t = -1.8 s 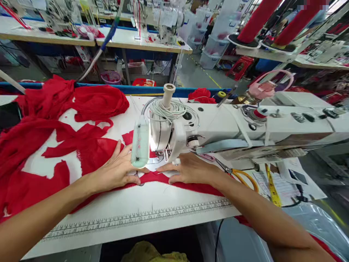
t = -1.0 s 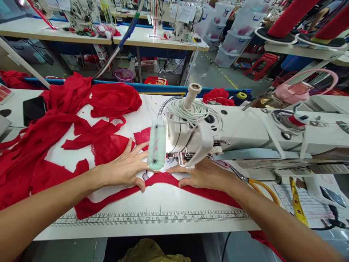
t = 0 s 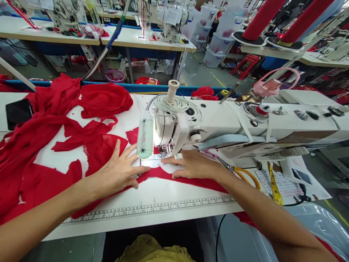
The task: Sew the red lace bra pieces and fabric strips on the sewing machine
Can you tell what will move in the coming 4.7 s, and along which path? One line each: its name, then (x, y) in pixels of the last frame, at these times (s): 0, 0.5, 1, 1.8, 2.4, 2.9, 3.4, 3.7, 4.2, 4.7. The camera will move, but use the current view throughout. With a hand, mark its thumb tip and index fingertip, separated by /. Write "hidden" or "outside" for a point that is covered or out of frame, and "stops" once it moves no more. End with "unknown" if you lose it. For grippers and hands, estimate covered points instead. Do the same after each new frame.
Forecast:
long red fabric band: (157, 172) (154, 183) (148, 211) (148, 214) (149, 211) (148, 211) (146, 212) (147, 212) (152, 204) (152, 213)
left hand: (139, 179)/(149, 170) (157, 208)/(153, 187) (149, 232)/(150, 214) (145, 233)/(147, 218) (147, 228)/(149, 213) unknown
right hand: (173, 176)/(163, 164) (163, 189)/(159, 182) (158, 217)/(153, 205) (157, 221)/(153, 208) (157, 218)/(153, 205) (231, 134)/(203, 132) (201, 16)/(185, 78) (166, 191)/(157, 188) (158, 199)/(159, 203) (153, 221)/(152, 212)

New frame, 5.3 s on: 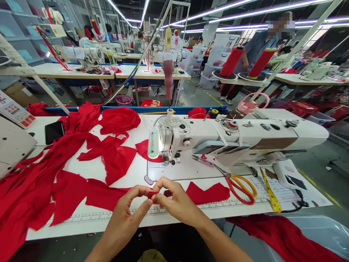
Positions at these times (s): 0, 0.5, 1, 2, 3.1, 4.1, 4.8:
long red fabric band: (153, 195) (141, 195) (143, 194) (144, 189) (147, 191) (165, 177) (168, 185)
scissors with red and yellow handles: (230, 178) (230, 178) (230, 178) (244, 189) (171, 193) (239, 177) (239, 177)
left hand: (150, 193)/(152, 194) (141, 190)/(143, 193) (139, 187)/(138, 191) (140, 179)/(141, 185) (142, 182)/(145, 188) (138, 186)/(140, 175) (167, 208)/(167, 190)
right hand: (150, 194)/(155, 196) (144, 193)/(144, 190) (144, 196)/(143, 189) (241, 193)/(245, 196) (164, 195)/(176, 201) (211, 188)/(198, 187) (186, 190)/(179, 181)

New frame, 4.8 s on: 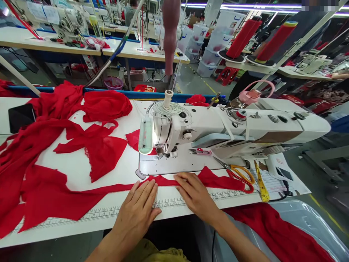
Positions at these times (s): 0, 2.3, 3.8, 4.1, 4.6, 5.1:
long red fabric band: (161, 180) (158, 182) (153, 184) stops
left hand: (159, 205)/(159, 185) (141, 192)/(150, 186) (142, 191)/(144, 181) (143, 189)/(144, 181) (139, 186)/(145, 182) (138, 194)/(143, 182)
right hand: (180, 185)/(172, 176) (196, 231)/(190, 224) (166, 189)/(158, 179) (164, 186)/(156, 176) (166, 186)/(159, 182) (166, 188)/(158, 182)

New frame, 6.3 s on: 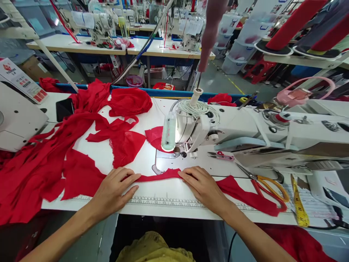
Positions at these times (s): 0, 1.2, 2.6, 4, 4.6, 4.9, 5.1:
long red fabric band: (166, 175) (156, 174) (164, 161) (170, 160) stops
large red lace cup piece: (127, 148) (127, 148) (126, 136) (128, 141) stops
left hand: (134, 184)/(140, 176) (94, 180)/(106, 168) (160, 137)/(157, 139) (166, 155)/(167, 157) (169, 161)/(169, 155) (166, 153)/(167, 150) (167, 155)/(166, 153)
right hand: (186, 180)/(177, 175) (196, 174)/(181, 171) (176, 165)/(171, 162) (181, 164)/(172, 161) (178, 163)/(172, 158) stops

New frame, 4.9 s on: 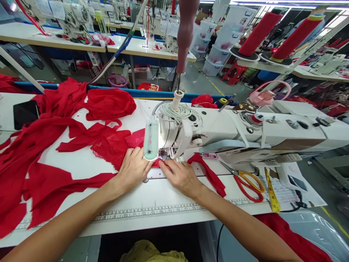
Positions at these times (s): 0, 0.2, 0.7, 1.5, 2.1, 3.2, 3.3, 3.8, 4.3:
left hand: (153, 159)/(154, 155) (153, 161)/(153, 158) (146, 161)/(153, 163) (143, 162)/(153, 161) (142, 161)/(151, 162) (142, 164)/(149, 166) (142, 165)/(149, 166) (141, 165)/(149, 166) (145, 162)/(155, 160)

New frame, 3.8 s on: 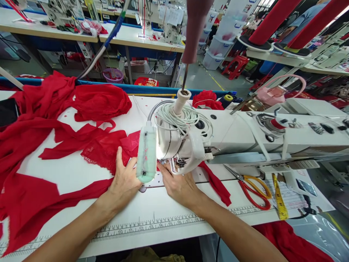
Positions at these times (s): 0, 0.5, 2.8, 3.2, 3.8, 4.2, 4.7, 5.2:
long red fabric band: (158, 167) (155, 166) (151, 165) (151, 164) (154, 165) (155, 165) (155, 170) (153, 172)
small red lace cup piece: (131, 143) (131, 143) hidden hidden hidden (148, 155) (147, 157) (145, 159)
left hand: (137, 172)/(146, 174) (142, 169)/(152, 167) unknown
right hand: (166, 173)/(158, 162) (165, 173)/(157, 162) (166, 172)/(161, 172) (166, 173)/(163, 176) (165, 173)/(162, 174) (165, 173)/(159, 168) (164, 173)/(160, 171) (165, 173)/(165, 178)

